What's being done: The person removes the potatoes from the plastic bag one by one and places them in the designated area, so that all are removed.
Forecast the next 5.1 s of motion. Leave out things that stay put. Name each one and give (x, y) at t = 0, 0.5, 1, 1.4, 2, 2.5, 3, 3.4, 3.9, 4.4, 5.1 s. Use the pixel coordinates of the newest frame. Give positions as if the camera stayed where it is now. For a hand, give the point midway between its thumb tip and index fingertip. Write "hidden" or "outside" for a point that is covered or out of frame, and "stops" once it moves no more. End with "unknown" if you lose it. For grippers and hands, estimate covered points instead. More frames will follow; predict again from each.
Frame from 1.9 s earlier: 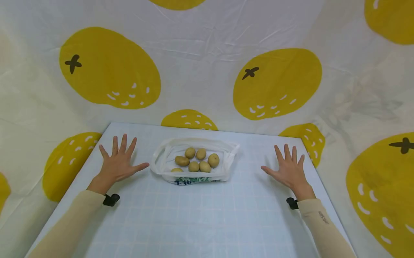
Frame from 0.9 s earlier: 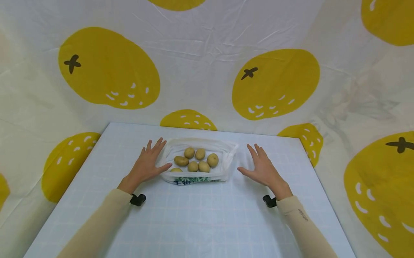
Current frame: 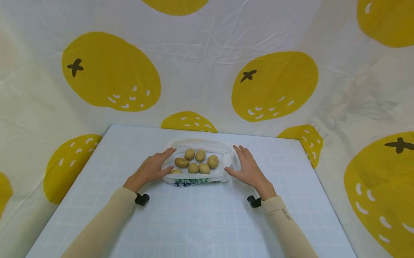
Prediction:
left hand: (172, 159) (173, 162) (174, 166) stops

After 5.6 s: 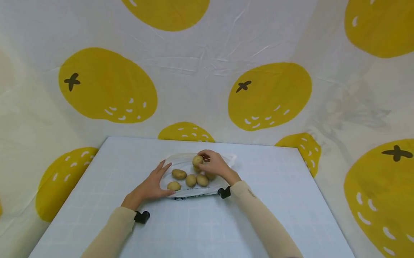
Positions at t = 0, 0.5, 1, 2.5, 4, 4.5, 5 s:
small yellow potato: (197, 161) (205, 160) (210, 160) (237, 163) (244, 171) (243, 170) (242, 169)
right hand: (197, 161) (205, 161) (209, 161) (237, 163) (246, 171) stops

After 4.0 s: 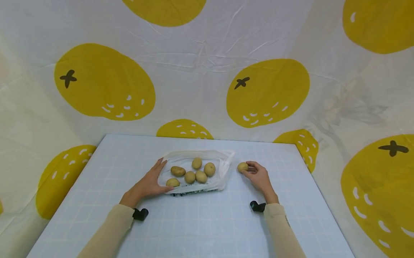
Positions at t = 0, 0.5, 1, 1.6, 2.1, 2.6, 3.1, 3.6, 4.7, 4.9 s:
right hand: (245, 168) (244, 167) (244, 167) (244, 166) (243, 156) (228, 151) (221, 149) (211, 149) (208, 167) (207, 167)

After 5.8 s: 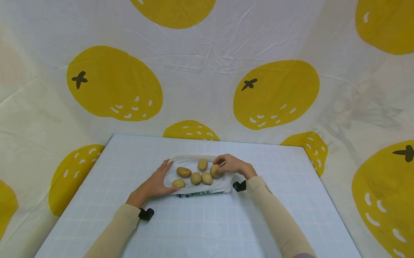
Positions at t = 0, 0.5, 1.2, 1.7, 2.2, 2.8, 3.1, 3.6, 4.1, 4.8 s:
round yellow potato: (216, 171) (217, 170) (228, 160) (245, 155) (259, 161) (261, 169) stops
right hand: (213, 170) (215, 168) (228, 159) (245, 153) (259, 160) (262, 166) stops

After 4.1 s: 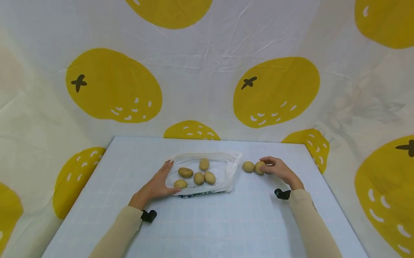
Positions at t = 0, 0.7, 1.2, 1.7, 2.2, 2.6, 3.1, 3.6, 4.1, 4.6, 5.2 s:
right hand: (260, 165) (260, 165) (260, 160) (246, 150) (219, 152) (208, 158) (206, 161) (203, 163) (204, 164) (204, 164) (201, 159)

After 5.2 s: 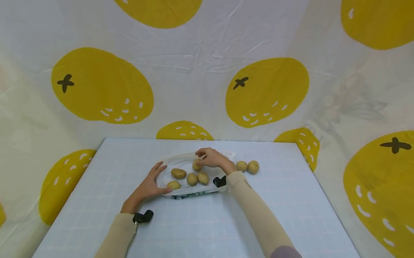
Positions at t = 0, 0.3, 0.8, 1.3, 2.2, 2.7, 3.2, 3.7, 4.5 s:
oval yellow potato: (197, 165) (197, 165) (197, 165) (198, 166) (192, 166) (194, 166) (196, 163) (204, 162) (229, 166)
right hand: (194, 160) (195, 161) (195, 165) (195, 165) (191, 167) (192, 167) (195, 164) (204, 162) (230, 168)

